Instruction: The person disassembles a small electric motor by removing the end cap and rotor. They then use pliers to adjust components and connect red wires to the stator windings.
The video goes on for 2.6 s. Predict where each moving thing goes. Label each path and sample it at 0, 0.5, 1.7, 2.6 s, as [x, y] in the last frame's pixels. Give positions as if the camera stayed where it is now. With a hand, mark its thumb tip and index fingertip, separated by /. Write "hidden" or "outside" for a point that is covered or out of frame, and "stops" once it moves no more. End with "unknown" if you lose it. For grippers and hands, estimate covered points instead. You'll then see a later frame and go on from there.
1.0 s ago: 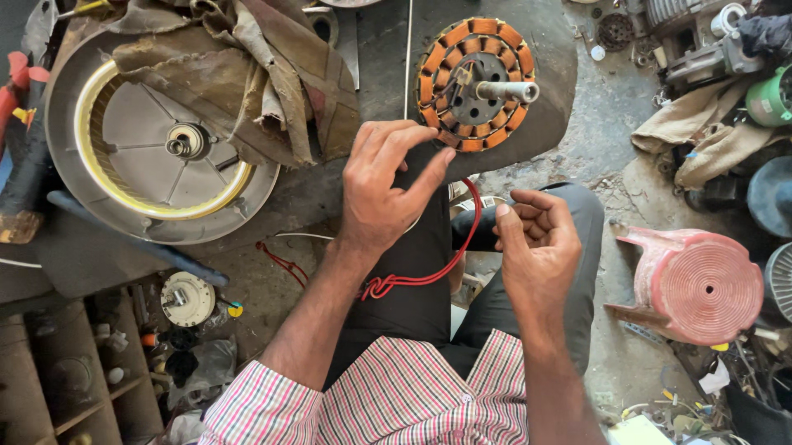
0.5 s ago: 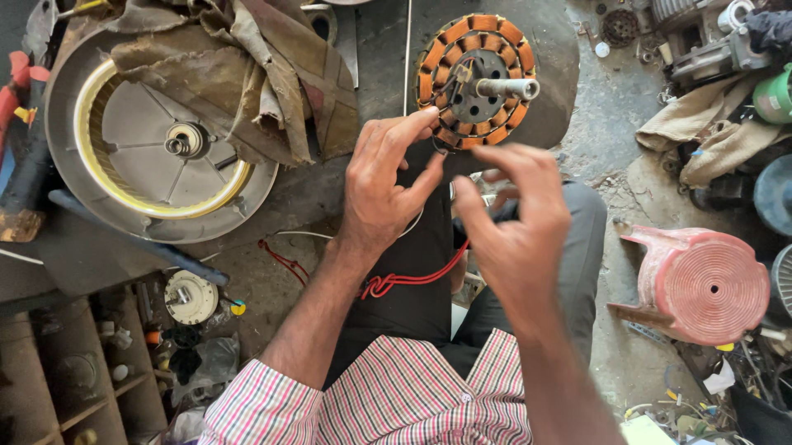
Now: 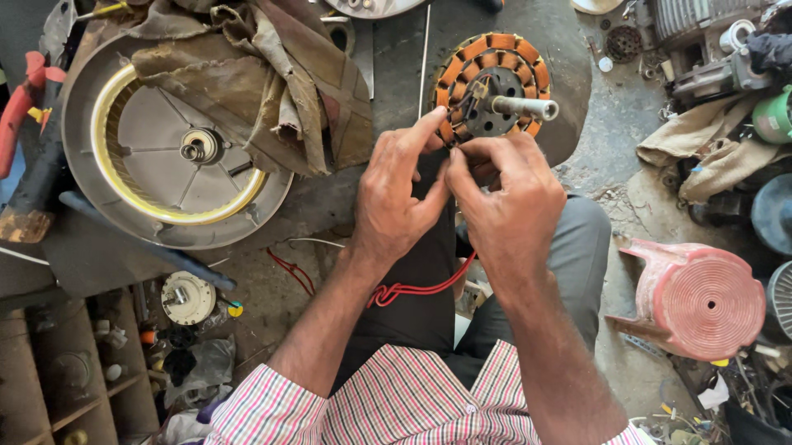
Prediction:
thin dark stator lead wires: [453, 133] [465, 143] [488, 102] [489, 97]
left hand: [449, 167]/[437, 108] [455, 165]/[455, 137] [494, 121]/[498, 76] [492, 116]/[496, 71]
right hand: [457, 156]/[468, 150] [466, 170]/[475, 149] [463, 284]/[473, 260] [449, 297]/[457, 269]

